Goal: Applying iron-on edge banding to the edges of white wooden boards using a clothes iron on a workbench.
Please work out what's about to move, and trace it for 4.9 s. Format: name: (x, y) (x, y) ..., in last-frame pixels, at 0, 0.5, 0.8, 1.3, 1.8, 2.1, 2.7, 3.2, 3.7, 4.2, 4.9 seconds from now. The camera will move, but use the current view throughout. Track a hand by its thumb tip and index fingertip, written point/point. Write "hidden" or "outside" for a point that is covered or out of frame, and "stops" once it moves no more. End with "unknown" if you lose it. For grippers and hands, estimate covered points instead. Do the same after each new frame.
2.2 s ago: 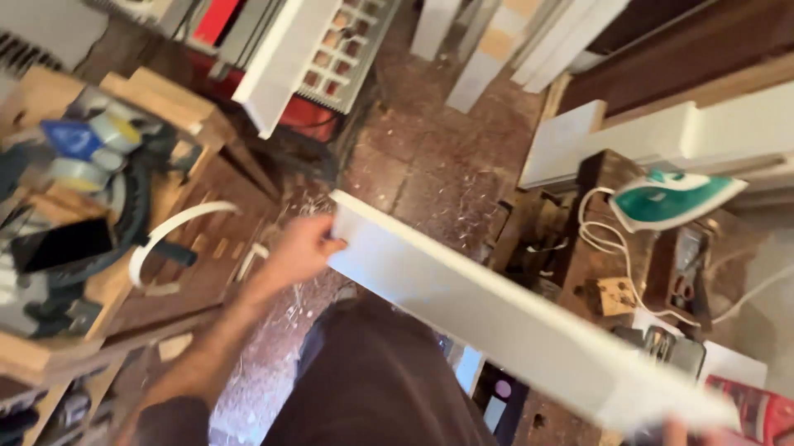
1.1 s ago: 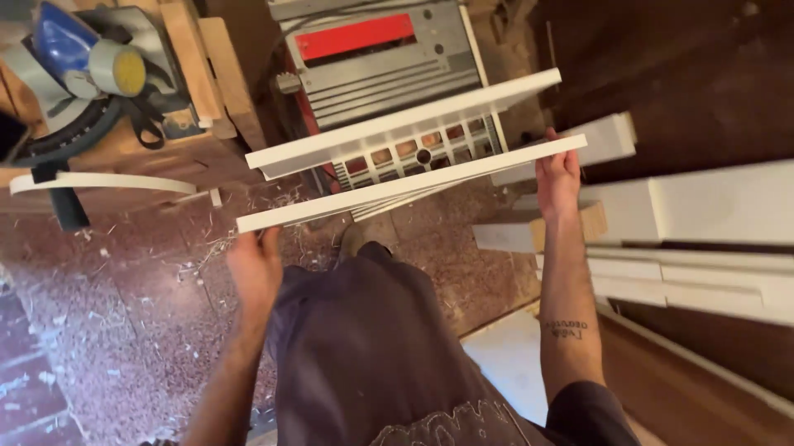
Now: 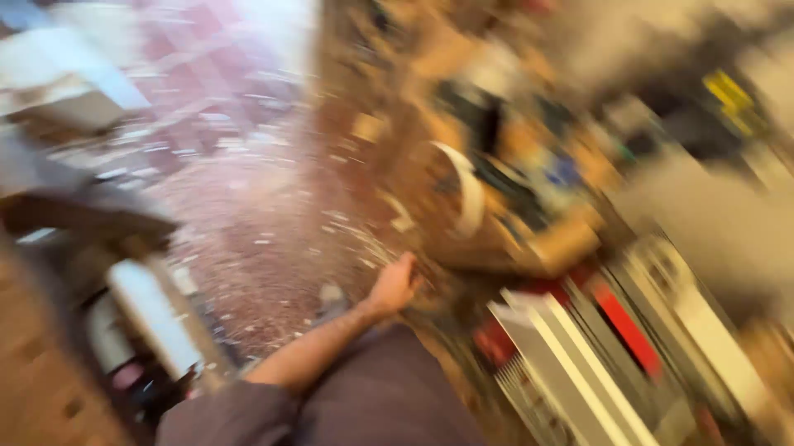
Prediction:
bunch of curled white edge banding strips: (469, 183) (469, 183) (469, 183) (469, 183) (469, 183) (469, 183) (469, 183) (469, 183) (469, 183) (450, 215) outside
left hand: (418, 282)/(415, 273) (113, 289)/(110, 286) outside outside outside outside outside outside (409, 185)/(409, 182) (430, 186)/(443, 185) outside

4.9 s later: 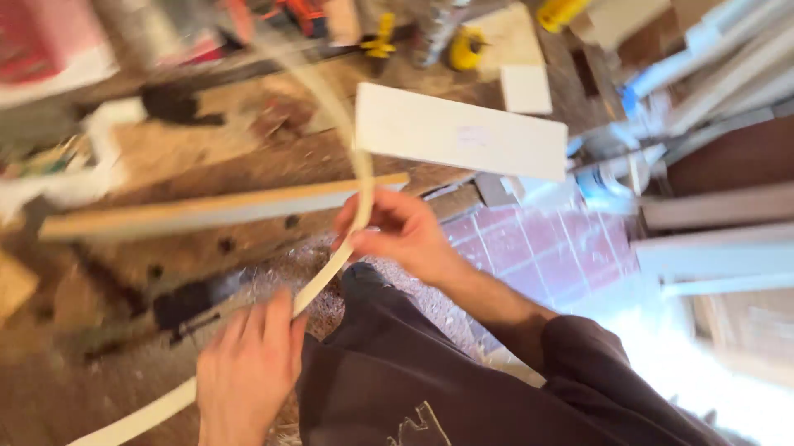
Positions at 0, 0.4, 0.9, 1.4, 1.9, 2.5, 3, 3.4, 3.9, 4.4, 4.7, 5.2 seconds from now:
white laminated board: (223, 211) (223, 211) (223, 211) (223, 211) (223, 211) (223, 211) (223, 211) (223, 211) (223, 211) (192, 225) (202, 224) (190, 228)
bunch of curled white edge banding strips: (325, 275) (471, 153) (482, 157) (434, 152) stops
single white edge banding strip: hidden hidden hidden (348, 150) (212, 259) (222, 224) (233, 225) (229, 214) (211, 217) (112, 230) (107, 234) (79, 239)
left hand: (303, 316)/(284, 296) (464, 144)/(458, 148) (443, 165)/(452, 140) (181, 169)/(190, 157) outside (36, 250)/(29, 244) unknown
right hand: (349, 242)/(343, 223) (510, 148)/(506, 151) (517, 152)/(511, 166) (487, 131)/(500, 127) (401, 222)/(406, 227) (405, 198)/(409, 192) (399, 187)/(405, 187) (394, 185)/(400, 181) (387, 180)/(393, 182) (4, 274)/outside (25, 262)/(1, 261) (17, 261)/outside

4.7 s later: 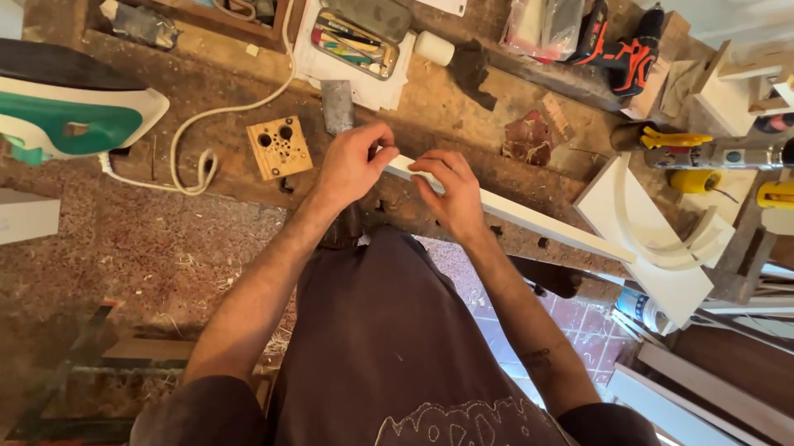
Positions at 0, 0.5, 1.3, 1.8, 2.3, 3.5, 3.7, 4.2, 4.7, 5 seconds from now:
white laminated board: (511, 213) (502, 210) (529, 218) (522, 220) (521, 224) (542, 235) (549, 237) (521, 230) (526, 229) (550, 238)
single white edge banding strip: (511, 208) (501, 204) (534, 216) (527, 219) (527, 223) (554, 237) (561, 238) (530, 231) (535, 231) (558, 239)
teal and white clothes iron: (74, 114) (74, 114) (63, 95) (287, 147) (301, 142) (466, 186) (471, 186) (363, 160) (417, 180) (465, 198)
left hand: (396, 151)/(389, 150) (310, 144)/(305, 138) (93, 126)/(49, 113) (363, 174)/(335, 131) (386, 179)/(372, 140) (562, 240)/(574, 216) (566, 245)/(577, 220) (468, 215)/(463, 183) (522, 237)/(522, 206) (569, 254)/(578, 226)
right hand: (415, 175)/(411, 168) (415, 173)/(412, 166) (431, 178)/(426, 173) (425, 186)/(427, 184) (456, 198)/(457, 199) (607, 255)/(605, 257) (617, 259)/(611, 260) (595, 261)/(598, 255) (599, 259)/(604, 257) (619, 260)/(620, 264)

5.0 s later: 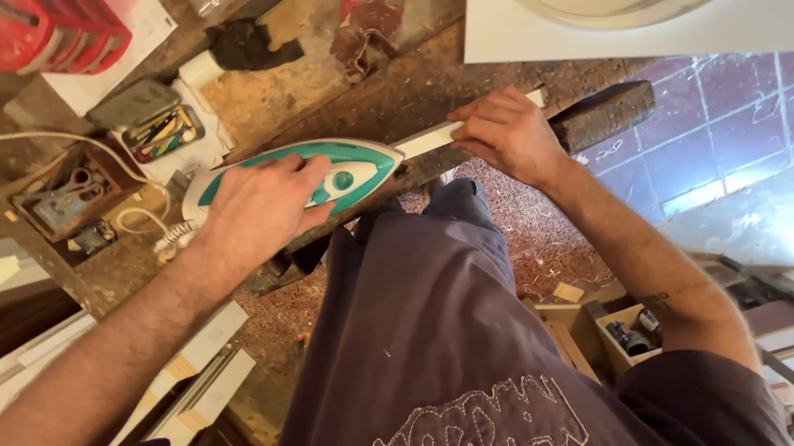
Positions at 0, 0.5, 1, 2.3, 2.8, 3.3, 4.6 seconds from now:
white laminated board: (403, 150) (482, 119) (525, 104) (395, 157) (361, 160) (286, 223) (288, 214)
single white edge banding strip: (406, 147) (482, 117) (525, 101) (394, 156) (360, 160) (284, 221) (288, 213)
teal and white clothes iron: (295, 183) (391, 143) (445, 122) (236, 229) (131, 273) (24, 319) (127, 269)
left hand: (334, 212)/(314, 179) (422, 172)/(407, 140) (482, 147)/(484, 104) (263, 212)/(261, 193) unknown
right hand: (450, 139)/(459, 140) (503, 127)/(506, 115) (518, 114)/(519, 87) (473, 127)/(478, 112) (472, 127)/(479, 111) (365, 213)/(363, 190) (305, 210)/(297, 194)

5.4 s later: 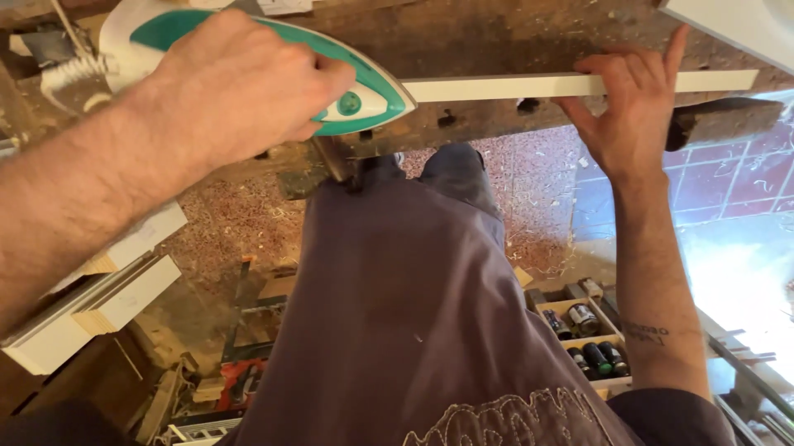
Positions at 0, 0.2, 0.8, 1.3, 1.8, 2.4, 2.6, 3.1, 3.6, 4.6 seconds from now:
white laminated board: (521, 89) (535, 87) (724, 68) hidden hidden (721, 67) hidden hidden hidden (539, 82)
single white edge banding strip: (521, 88) (535, 86) (725, 67) hidden hidden (722, 65) hidden hidden hidden (539, 81)
teal and white clothes iron: (261, 74) (340, 55) (677, 21) (685, 13) (677, 36) (672, 43) (678, 37) (705, 41) (699, 40) (327, 78)
left hand: (314, 127)/(309, 80) (374, 98)/(374, 78) (718, 58)/(722, 54) (661, 44)/(722, 9) (669, 42)/(694, 36) (710, 65)/(725, 46) (690, 59)/(712, 44) (734, 51)/(741, 51) (695, 54)/(724, 30) (373, 121)/(370, 65)
right hand: (552, 87)/(583, 63) (599, 82)/(635, 63) (677, 74)/(700, 62) (671, 61)/(689, 46) (658, 68)/(675, 49) (657, 70)/(672, 57) (645, 67)/(658, 55) (656, 65)/(667, 55) (658, 68)/(667, 59) (652, 69)/(677, 67)

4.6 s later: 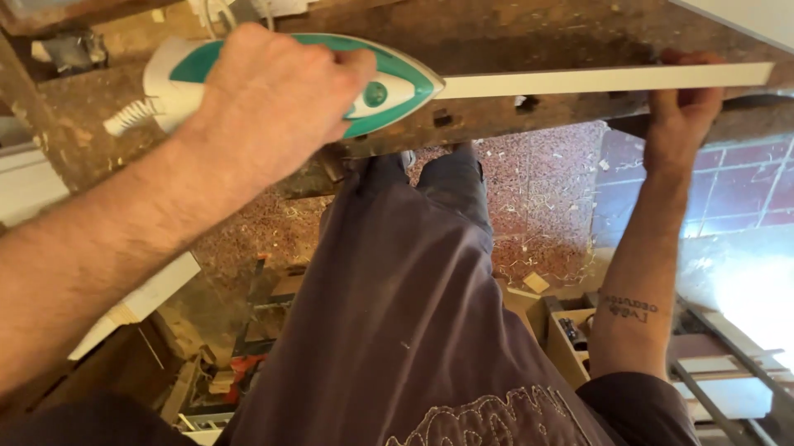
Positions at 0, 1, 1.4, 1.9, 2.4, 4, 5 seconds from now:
white laminated board: (533, 85) (511, 77) (524, 78) (568, 72) hidden (523, 61) (528, 71)
single white edge banding strip: (533, 84) (511, 76) (524, 77) (568, 71) hidden (521, 55) (527, 68)
teal and white clothes iron: (295, 84) (159, 101) (189, 81) (438, 30) hidden hidden outside
left hand: (344, 127)/(338, 71) (213, 139)/(186, 77) (231, 122)/(234, 76) (479, 63)/(482, 73) (673, 45)/(665, 55) unknown
right hand: (654, 71)/(680, 68) (663, 74)/(691, 64) (657, 74)/(680, 73) (658, 66)/(689, 49) (664, 50)/(691, 41) (644, 84)/(682, 52) (645, 80)/(693, 50)

